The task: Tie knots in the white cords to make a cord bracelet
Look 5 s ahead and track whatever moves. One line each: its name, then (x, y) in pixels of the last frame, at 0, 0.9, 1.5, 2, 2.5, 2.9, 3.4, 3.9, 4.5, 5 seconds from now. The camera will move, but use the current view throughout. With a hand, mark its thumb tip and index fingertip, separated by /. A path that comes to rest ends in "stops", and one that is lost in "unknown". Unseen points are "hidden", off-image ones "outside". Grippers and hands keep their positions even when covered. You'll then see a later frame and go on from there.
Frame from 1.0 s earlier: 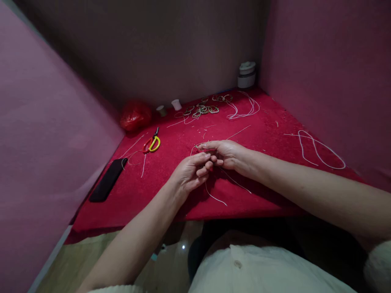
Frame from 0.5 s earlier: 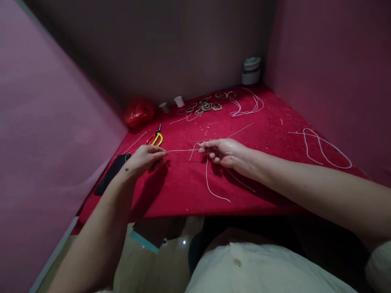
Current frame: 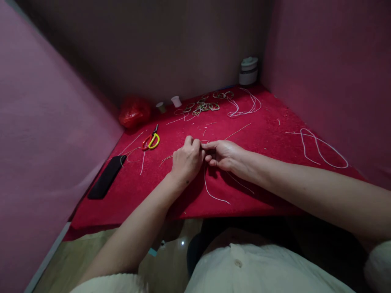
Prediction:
left hand: (202, 149)/(199, 148) (198, 148)/(197, 151) (200, 148)/(199, 152) (201, 150)/(201, 156) stops
right hand: (202, 146)/(204, 147) (217, 163)/(216, 166) (212, 156)/(208, 157) (205, 147)/(204, 152) (200, 143)/(197, 148) (213, 144)/(213, 148) (205, 128)/(204, 130) (196, 137)/(195, 137) stops

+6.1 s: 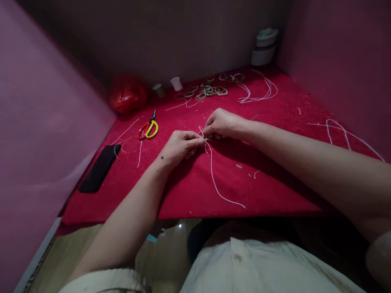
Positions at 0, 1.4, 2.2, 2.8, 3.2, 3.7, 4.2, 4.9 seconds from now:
left hand: (206, 141)/(204, 145) (206, 144)/(206, 146) (204, 145)/(203, 148) (204, 150)/(204, 152) (205, 150)/(203, 153) (204, 146)/(203, 148) (202, 143)/(200, 145) (234, 204)/(231, 206)
right hand: (205, 134)/(209, 137) (215, 129)/(218, 129) (228, 134)/(230, 137) (224, 123)/(221, 124) (225, 122)/(222, 122) (224, 127)/(212, 117) (198, 144)/(196, 136) (201, 144)/(195, 138)

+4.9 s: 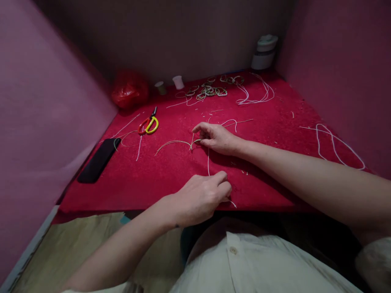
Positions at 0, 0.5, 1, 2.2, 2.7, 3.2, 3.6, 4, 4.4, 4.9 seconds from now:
left hand: (226, 198)/(224, 200) (196, 130)/(192, 127) (192, 127)/(190, 127) (195, 139)/(198, 139) (199, 139)/(200, 138) (200, 153)/(201, 155) (199, 145)/(200, 147) (175, 159)/(172, 162) (148, 165)/(145, 170) (151, 160)/(151, 161)
right hand: (199, 142)/(194, 135) (202, 142)/(195, 137) (200, 142)/(200, 137) (198, 140)/(201, 133) stops

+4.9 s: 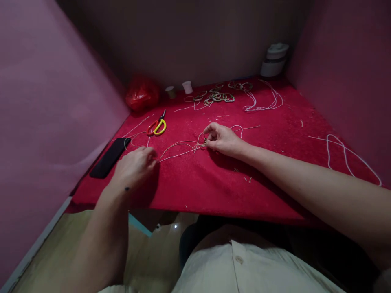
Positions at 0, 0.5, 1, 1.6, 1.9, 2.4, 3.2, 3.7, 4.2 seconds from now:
left hand: (157, 160)/(157, 161) (196, 146)/(198, 142) (196, 144)/(195, 147) (187, 142)/(188, 145) (181, 136)/(184, 132) (203, 146)/(203, 147) (198, 145)/(199, 145) (197, 145)/(198, 147) (197, 144)/(195, 146)
right hand: (209, 144)/(205, 136) (208, 143)/(205, 136) (208, 143)/(205, 135) (208, 144)/(205, 136) (208, 144)/(205, 136) (214, 140)/(208, 129) (218, 135)/(213, 136) (213, 139)/(213, 142) (217, 136)/(215, 139)

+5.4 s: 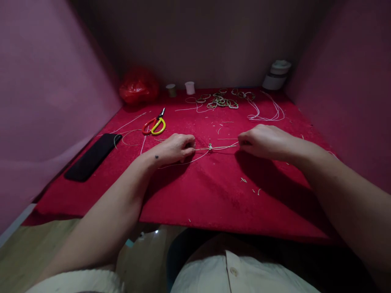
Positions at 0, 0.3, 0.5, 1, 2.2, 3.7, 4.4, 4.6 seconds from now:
left hand: (194, 150)/(192, 154) (194, 152)/(192, 155) (191, 153)/(191, 156) (207, 152)/(206, 152) (211, 155)/(209, 157) (211, 148)/(205, 158) (209, 150)/(211, 158) (212, 153)/(211, 159)
right hand: (244, 146)/(246, 150) (254, 160)/(262, 165) (254, 162)/(270, 163) (215, 151)/(218, 152) (218, 150)/(216, 153) (216, 152)/(215, 154) (215, 153)/(215, 157) (217, 153)/(216, 158)

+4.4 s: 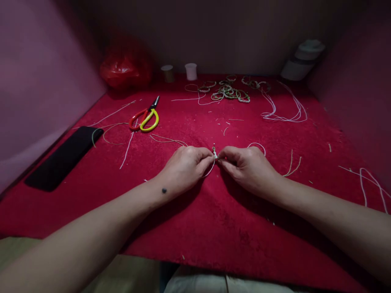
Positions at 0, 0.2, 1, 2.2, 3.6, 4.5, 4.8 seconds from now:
left hand: (213, 158)/(214, 168) (216, 162)/(214, 167) (212, 162)/(214, 159) (208, 162)/(209, 172) (214, 165)/(207, 169) stops
right hand: (220, 161)/(218, 165) (222, 162)/(221, 168) (221, 161)/(220, 167) (223, 161)/(222, 165) (229, 157)/(225, 154) (227, 157)/(223, 160) (226, 157)/(221, 159)

